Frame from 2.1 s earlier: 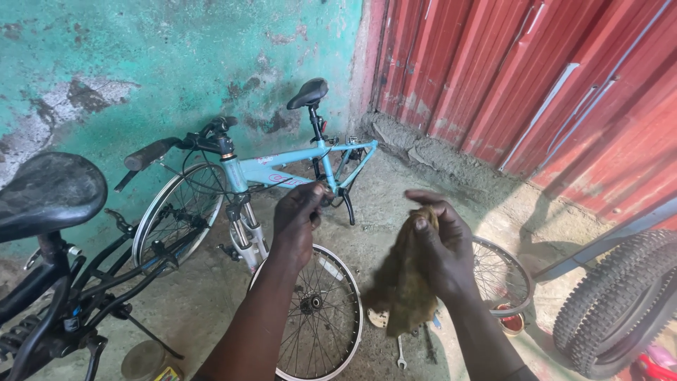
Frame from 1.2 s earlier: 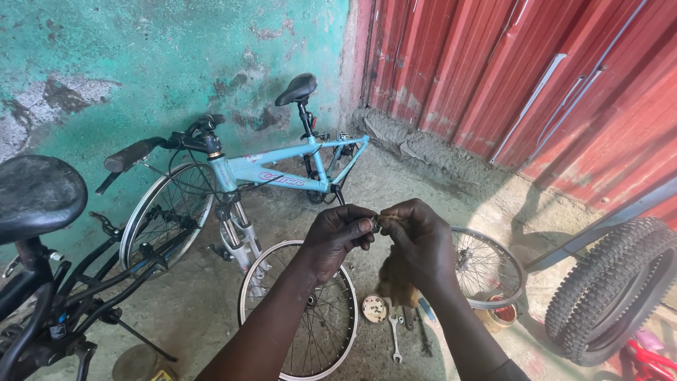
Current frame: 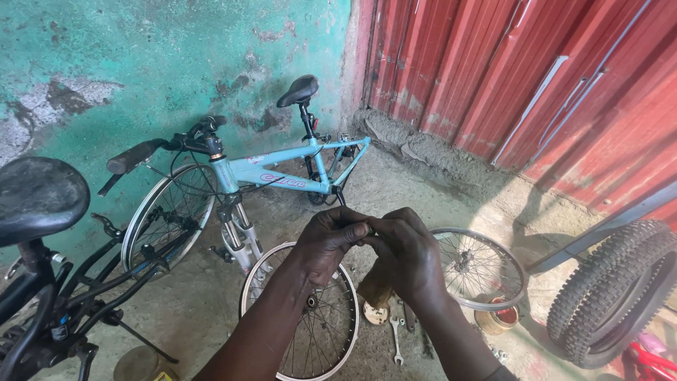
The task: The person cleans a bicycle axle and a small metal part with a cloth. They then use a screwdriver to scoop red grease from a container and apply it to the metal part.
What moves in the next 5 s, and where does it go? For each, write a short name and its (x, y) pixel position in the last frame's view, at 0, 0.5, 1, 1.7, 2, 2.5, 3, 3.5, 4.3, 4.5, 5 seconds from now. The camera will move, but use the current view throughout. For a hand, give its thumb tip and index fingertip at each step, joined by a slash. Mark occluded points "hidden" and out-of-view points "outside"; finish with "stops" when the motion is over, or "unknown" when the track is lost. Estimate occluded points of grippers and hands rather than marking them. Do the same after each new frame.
dirty olive-brown cloth: (374, 286) (386, 316) (383, 281) (375, 285) (379, 285) (373, 312) (378, 316) (392, 285) (394, 275) (396, 281) (383, 274)
small round metal cone nut: (368, 229) (369, 219) (365, 229) (365, 235) (367, 232) (375, 220) (367, 211) (412, 211) (437, 204) stops
left hand: (365, 228)/(364, 221) (367, 223)/(365, 212) (361, 223)/(362, 222) (360, 228)/(363, 227) (361, 229)/(365, 222) (369, 230)/(370, 212) (367, 227)/(363, 198) (304, 192)/(355, 195) (383, 227)/(387, 266) (391, 226)/(428, 246) (309, 206)/(378, 204)
right hand: (366, 239)/(370, 225) (364, 238)/(379, 232) (375, 238)/(372, 233) (371, 242)/(369, 230) (368, 241)/(370, 227) (369, 236)/(379, 232) (394, 222)/(382, 221) (420, 214)/(405, 210) (449, 210)/(434, 203) (436, 212)/(425, 208) (441, 211)/(430, 203)

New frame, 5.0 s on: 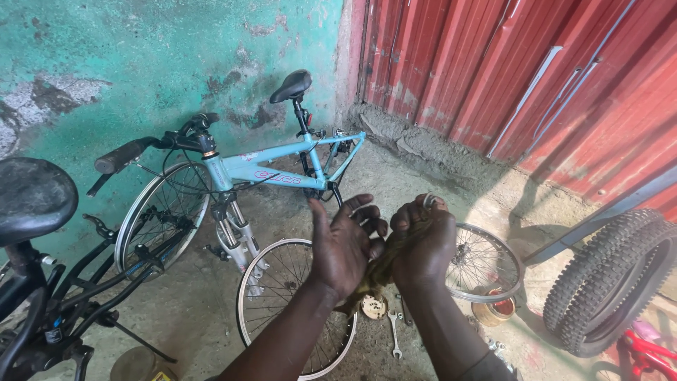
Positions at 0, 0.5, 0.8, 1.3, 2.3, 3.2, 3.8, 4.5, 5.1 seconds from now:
dirty olive-brown cloth: (379, 271) (396, 284) (377, 289) (392, 264) (389, 265) (379, 287) (380, 273) (379, 273) (374, 275)
small round metal cone nut: (428, 201) (383, 203) (371, 204) (377, 213) (371, 221) (360, 200) (374, 208) (377, 212) (372, 210)
left hand: (303, 204)/(372, 200) (375, 212)/(381, 193) (376, 214)/(372, 193) (382, 224)/(379, 206) (371, 226)/(369, 218) (355, 203)/(355, 195) (370, 212)/(371, 205) (374, 218)/(377, 206) (374, 218)/(370, 203)
right hand: (435, 206)/(424, 199) (395, 205)/(385, 211) (385, 212)/(386, 215) (386, 215)/(383, 208) (373, 225)/(372, 223) (389, 217)/(385, 213) (382, 211)/(380, 225) (389, 213)/(387, 213) (377, 222)/(380, 210)

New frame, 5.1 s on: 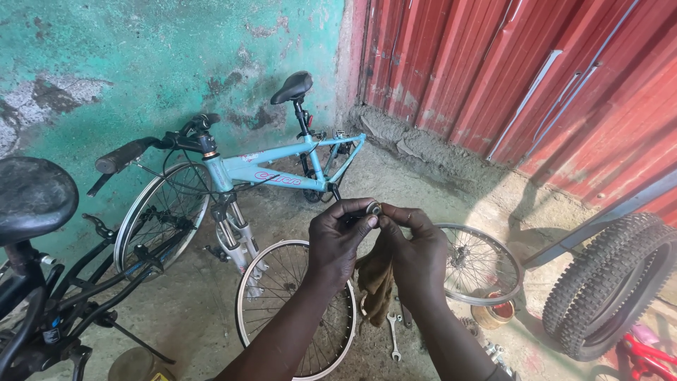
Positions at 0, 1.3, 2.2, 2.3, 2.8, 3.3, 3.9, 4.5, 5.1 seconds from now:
dirty olive-brown cloth: (376, 275) (359, 279) (387, 253) (384, 255) (383, 281) (412, 286) (393, 315) (425, 281) (445, 261)
small round metal cone nut: (373, 210) (365, 213) (366, 216) (364, 211) (373, 220) (347, 236) (372, 273) hidden hidden
left hand: (376, 218)/(372, 203) (367, 219)/(359, 202) (362, 221)/(364, 209) (359, 215)/(361, 200) (368, 222)/(371, 208) (349, 218)/(358, 224) (376, 243)/(388, 269) (354, 364)/(365, 355) (336, 313)/(340, 312)
right hand: (379, 222)/(382, 210) (372, 223)/(373, 214) (395, 203)/(391, 202) (418, 194)/(414, 191) (379, 221)/(377, 218) (398, 235)/(400, 236) (374, 290)/(380, 281) (374, 311)/(365, 313) (448, 281)/(438, 283)

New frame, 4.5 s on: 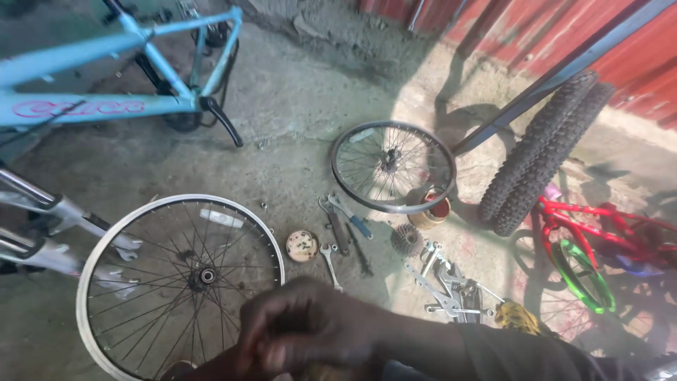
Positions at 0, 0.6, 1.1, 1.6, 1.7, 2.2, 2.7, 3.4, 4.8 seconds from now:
dirty olive-brown cloth: (369, 218) (395, 173) (379, 271) (352, 250) stops
round container of red grease: (431, 208) (431, 208) (431, 208) (431, 208) (431, 208) (431, 208) (447, 178) (417, 196) (321, 260)
left hand: (287, 349)/(303, 328) (262, 271)/(268, 267) (292, 297)/(293, 298) (300, 313)/(298, 314) (301, 314)/(298, 315) unknown
right hand: (266, 364)/(253, 362) (399, 198)/(387, 201) (374, 237)/(376, 231) (377, 241)/(380, 245) (392, 238)/(393, 242) (444, 206)/(473, 193) (450, 193)/(483, 183) (409, 222)/(440, 197) (378, 249)/(380, 247)

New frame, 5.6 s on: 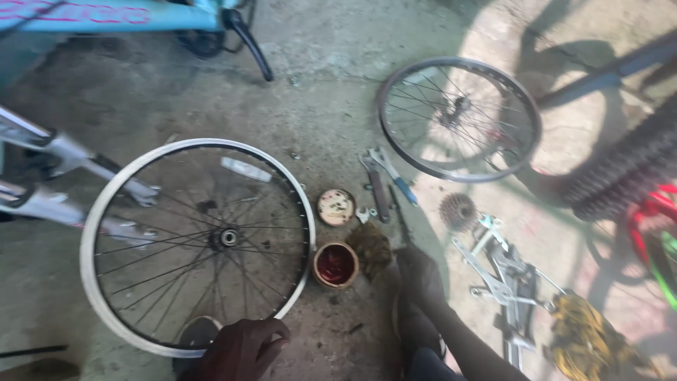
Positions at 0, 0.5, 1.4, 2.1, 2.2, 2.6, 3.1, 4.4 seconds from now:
red-handled screwdriver: hidden hidden hidden hidden hidden (574, 265) (341, 328) (350, 272)
left hand: (277, 350)/(279, 342) (288, 292)/(286, 282) (304, 366)/(306, 355) (259, 346)/(263, 334) (252, 343)/(254, 334) (273, 345)/(276, 342) (361, 335)/(348, 344) (306, 326)/(303, 273)
right hand: (404, 266)/(399, 259) (450, 282)/(450, 278) (511, 276)/(529, 267) (536, 279)/(535, 277) (531, 272)/(532, 274) (625, 254)/(609, 253) (370, 268)/(371, 251) (353, 286)/(350, 274)

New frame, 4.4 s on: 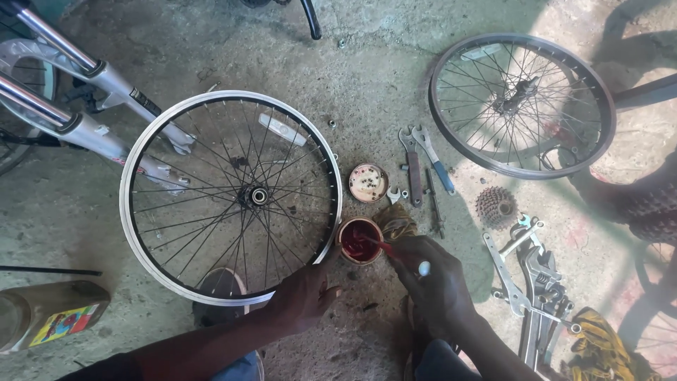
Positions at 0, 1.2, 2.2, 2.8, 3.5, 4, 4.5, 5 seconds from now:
red-handled screwdriver: (391, 251) (386, 245) (398, 246) (423, 202) (396, 217) (392, 241) (394, 245) (402, 221)
right hand: (392, 265)/(391, 253) (390, 257)/(390, 246) (407, 253)/(407, 243) (431, 230)/(434, 225) (402, 249)/(399, 240) (409, 273)/(394, 264) (414, 284)/(400, 282) (419, 252)/(416, 241)

